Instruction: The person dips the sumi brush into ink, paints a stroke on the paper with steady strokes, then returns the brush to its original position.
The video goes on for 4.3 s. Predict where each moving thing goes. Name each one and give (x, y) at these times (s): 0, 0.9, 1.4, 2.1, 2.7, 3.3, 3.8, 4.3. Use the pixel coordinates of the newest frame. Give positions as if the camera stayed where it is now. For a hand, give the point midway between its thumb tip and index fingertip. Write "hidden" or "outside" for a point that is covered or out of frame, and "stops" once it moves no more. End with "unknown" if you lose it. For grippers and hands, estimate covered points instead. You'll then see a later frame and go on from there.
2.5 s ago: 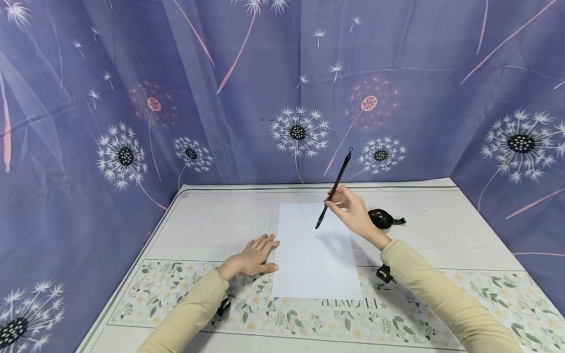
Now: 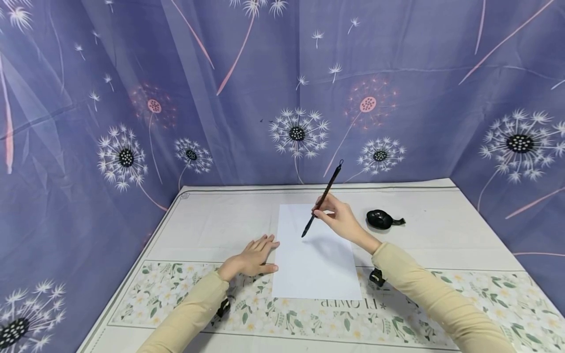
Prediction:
dark sumi calligraphy brush: (322, 200) (317, 202) (316, 205) (313, 208) (311, 210) (312, 209) (313, 208) (318, 207)
right hand: (319, 209) (314, 212) (313, 215) (310, 218) (309, 219) (310, 220) (313, 219) (319, 218)

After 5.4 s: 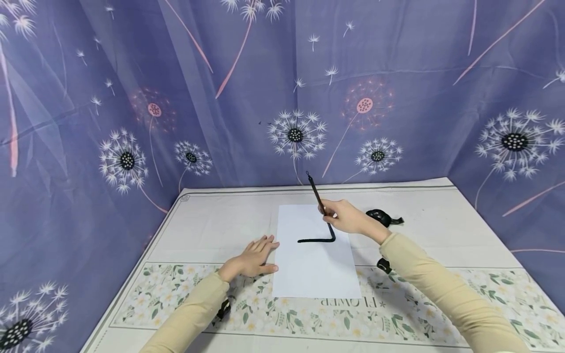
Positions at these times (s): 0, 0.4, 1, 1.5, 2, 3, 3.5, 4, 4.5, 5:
dark sumi calligraphy brush: (322, 208) (333, 190) (353, 182) (364, 184) (369, 185) (377, 184) (376, 186) (379, 188) (382, 190) (384, 192)
right hand: (325, 216) (332, 200) (347, 194) (356, 195) (360, 195) (368, 195) (368, 193) (373, 194) (376, 195) (378, 196)

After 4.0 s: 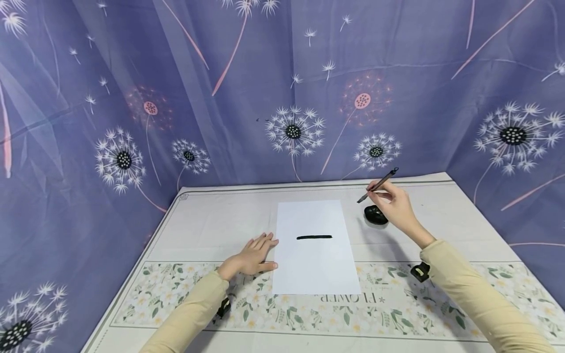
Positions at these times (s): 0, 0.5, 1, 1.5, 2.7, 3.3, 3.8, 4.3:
dark sumi calligraphy brush: (378, 184) (380, 186) (382, 189) (381, 200) (384, 222) (389, 227) (395, 232) (398, 238)
right hand: (371, 191) (375, 191) (377, 193) (377, 199) (386, 216) (391, 220) (396, 225) (399, 230)

